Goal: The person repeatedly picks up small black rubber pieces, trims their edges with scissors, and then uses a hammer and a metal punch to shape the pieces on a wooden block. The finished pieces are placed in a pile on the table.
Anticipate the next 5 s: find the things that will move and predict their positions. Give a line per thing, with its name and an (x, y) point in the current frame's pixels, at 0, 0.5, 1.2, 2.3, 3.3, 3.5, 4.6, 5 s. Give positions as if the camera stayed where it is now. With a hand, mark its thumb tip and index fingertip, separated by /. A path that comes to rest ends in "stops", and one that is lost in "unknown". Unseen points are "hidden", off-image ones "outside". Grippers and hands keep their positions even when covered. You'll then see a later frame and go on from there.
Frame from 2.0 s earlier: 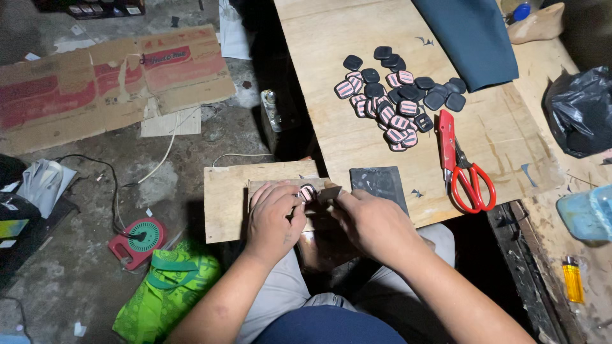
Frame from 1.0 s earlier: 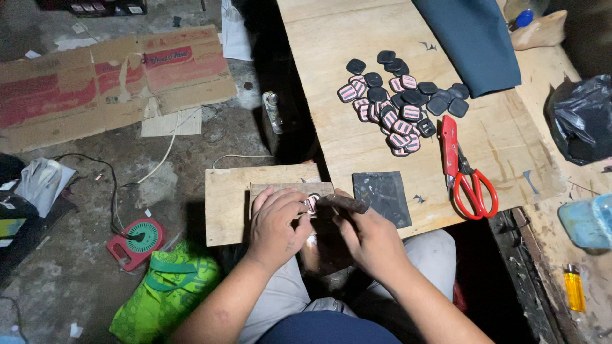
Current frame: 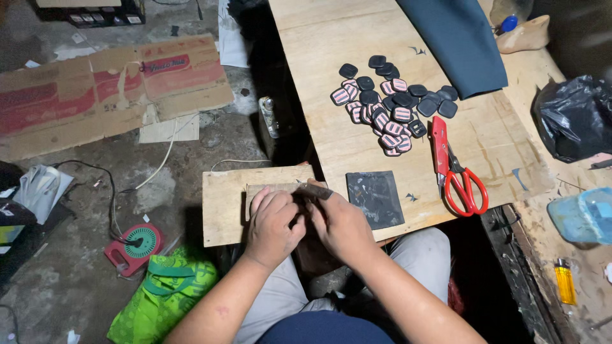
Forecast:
wooden-handled cobbler's hammer: (313, 197) (351, 202) (405, 200) (405, 200) (405, 200) (405, 200) (508, 179) (515, 189)
small black rubber buckle piece: (305, 202) (309, 203) (337, 215) (449, 151) (490, 130) stops
small black rubber buckle piece: hidden hidden hidden hidden hidden (397, 164) (345, 221) (350, 213)
left hand: (303, 218)/(297, 211) (308, 218)/(301, 210) (319, 215)/(329, 221) (319, 188)/(312, 176) (315, 188)/(310, 176) (320, 179)/(315, 174) (345, 214)/(343, 205) (344, 211)/(343, 200)
right hand: (311, 207)/(310, 186) (357, 198)/(361, 169) (352, 221)/(349, 209) (458, 153)/(457, 148) (397, 144)/(413, 151) (400, 169)/(405, 167) (497, 184)/(519, 180) (453, 194)/(472, 182)

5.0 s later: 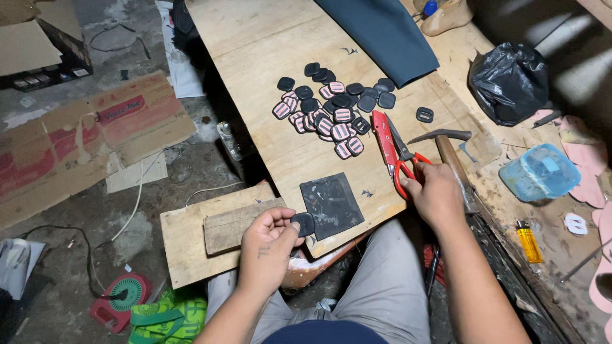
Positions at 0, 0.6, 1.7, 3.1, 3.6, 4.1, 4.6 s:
red-handled scissors: (406, 160) (340, 251) (332, 267) (329, 272) (334, 270) stops
small black rubber buckle piece: (303, 225) (290, 209) (291, 211) (291, 214) (291, 217) (290, 219) (290, 223)
left hand: (296, 225)/(294, 214) (284, 208)/(282, 202) (281, 212)/(280, 205) (281, 215)/(280, 212) (281, 213)/(284, 205) (279, 213)/(279, 206) (279, 217)/(279, 211)
right hand: (405, 182)/(421, 166) (344, 268)/(337, 253) (334, 275)/(325, 280) (327, 283)/(324, 285) (340, 277)/(327, 286) (340, 281)/(329, 288) (336, 286)/(338, 287)

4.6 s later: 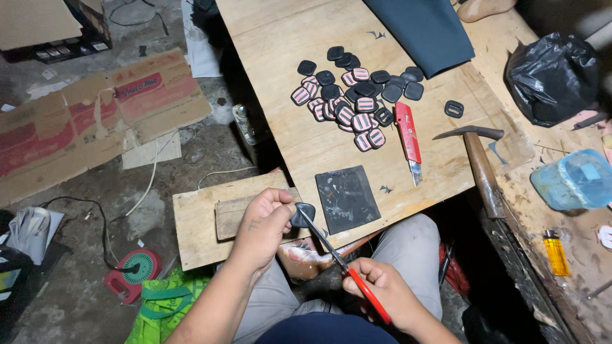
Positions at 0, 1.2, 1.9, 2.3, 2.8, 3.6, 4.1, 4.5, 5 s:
left hand: (292, 208)/(293, 202) (295, 205)/(304, 212) (293, 207)/(298, 221) (296, 212)/(295, 199) (296, 204)/(299, 209) (293, 209)/(301, 218) (302, 211)/(302, 200) (289, 200)/(297, 206) (291, 202)/(300, 215)
right hand: (346, 282)/(348, 283) (363, 273)/(344, 284) (347, 284)/(353, 286) (354, 278)/(344, 280) (358, 273)/(341, 281) (349, 281)/(348, 284) (352, 277)/(338, 280) (350, 276)/(340, 281) (343, 285)/(344, 281)

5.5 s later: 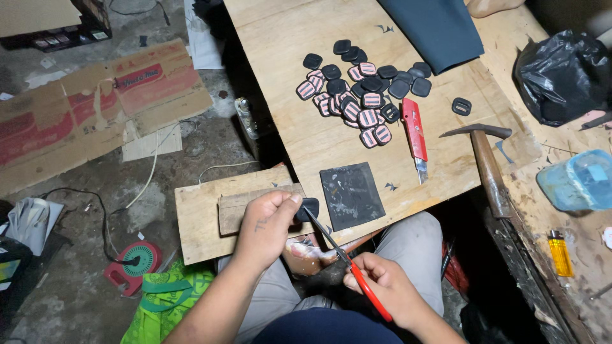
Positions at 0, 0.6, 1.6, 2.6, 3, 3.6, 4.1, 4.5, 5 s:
wooden-handled cobbler's hammer: (489, 166) (489, 166) (489, 166) (487, 164) (486, 185) (367, 268) (376, 277) (382, 256) (384, 257)
red-handled scissors: (348, 261) (390, 173) stops
small black rubber buckle piece: (307, 209) (306, 214) (326, 232) (318, 229) (318, 221) (329, 229) (336, 243) (324, 225) (335, 239)
left hand: (297, 199)/(304, 212) (305, 220)/(309, 200) (328, 240)/(330, 224) (318, 230)/(314, 217) (308, 219)/(309, 211) (320, 233)/(321, 227) (326, 244)/(328, 240) (317, 236)/(316, 231) (326, 241)/(329, 235)
right hand: (347, 280)/(353, 282) (394, 193)/(408, 176) (340, 238)/(337, 221) (476, 178)/(503, 170) (456, 208)/(472, 191) (350, 268)/(348, 247) (355, 282)/(354, 258) (351, 245)/(359, 230) (353, 252)/(358, 237)

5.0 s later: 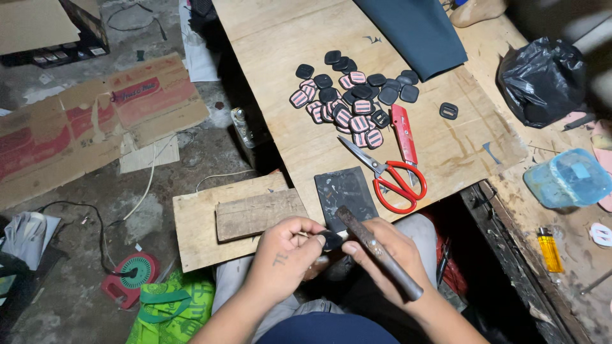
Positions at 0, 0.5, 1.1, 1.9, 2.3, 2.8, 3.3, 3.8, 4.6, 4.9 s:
wooden-handled cobbler's hammer: (377, 255) (357, 274) (358, 277) (340, 271) (326, 253) (271, 222) (262, 221) (263, 227) (276, 224) (272, 219)
small black rubber buckle piece: (330, 240) (322, 227) (332, 245) (321, 239) (276, 215) (259, 219) (257, 218) (259, 218) stops
left hand: (321, 242)/(324, 237) (316, 236)/(317, 234) (324, 249)/(326, 248) (312, 247)/(311, 239) (263, 221)/(266, 215) (263, 232)/(253, 199) (264, 230)/(249, 199) (260, 233)/(247, 198) (272, 228)/(256, 205) (275, 230)/(253, 199)
right hand: (347, 252)/(351, 237) (331, 271)/(340, 259) (332, 273)/(351, 268) (332, 272)/(338, 262) (338, 258)/(346, 239) (292, 235)/(285, 213) (293, 233)/(285, 216) (292, 241)/(285, 222) (293, 242)/(290, 224) (294, 235)/(291, 218)

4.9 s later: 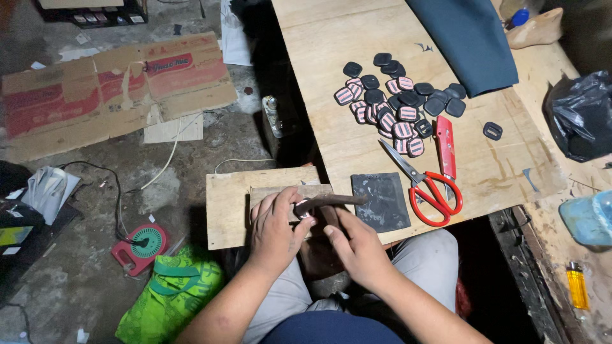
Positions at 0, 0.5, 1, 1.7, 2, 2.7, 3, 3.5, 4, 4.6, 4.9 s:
wooden-handled cobbler's hammer: (328, 211) (325, 225) (393, 251) (374, 278) (377, 271) (369, 281) (375, 270) (379, 266) (369, 277) (373, 268) (371, 269)
small black rubber buckle piece: (301, 209) (305, 206) (309, 209) (340, 232) (343, 238) (342, 234) (349, 237) (334, 235) (339, 240) (337, 236) (346, 238)
left hand: (311, 222)/(295, 189) (302, 225)/(292, 184) (306, 211)/(310, 199) (331, 235)/(342, 224) (334, 237)/(343, 227) (331, 235)/(344, 223) (334, 240)/(348, 229) (333, 239)/(338, 231) (338, 247)/(345, 238) (328, 236)/(337, 229) (332, 238)/(346, 230)
right hand: (330, 231)/(328, 214) (325, 241)/(323, 219) (371, 258)/(371, 240) (362, 278)/(362, 261) (365, 276)/(365, 263) (360, 282)/(361, 266) (356, 274)/(356, 266) (357, 273)/(360, 266) (355, 271)/(364, 264) (351, 274)/(355, 263) (353, 270)/(363, 262)

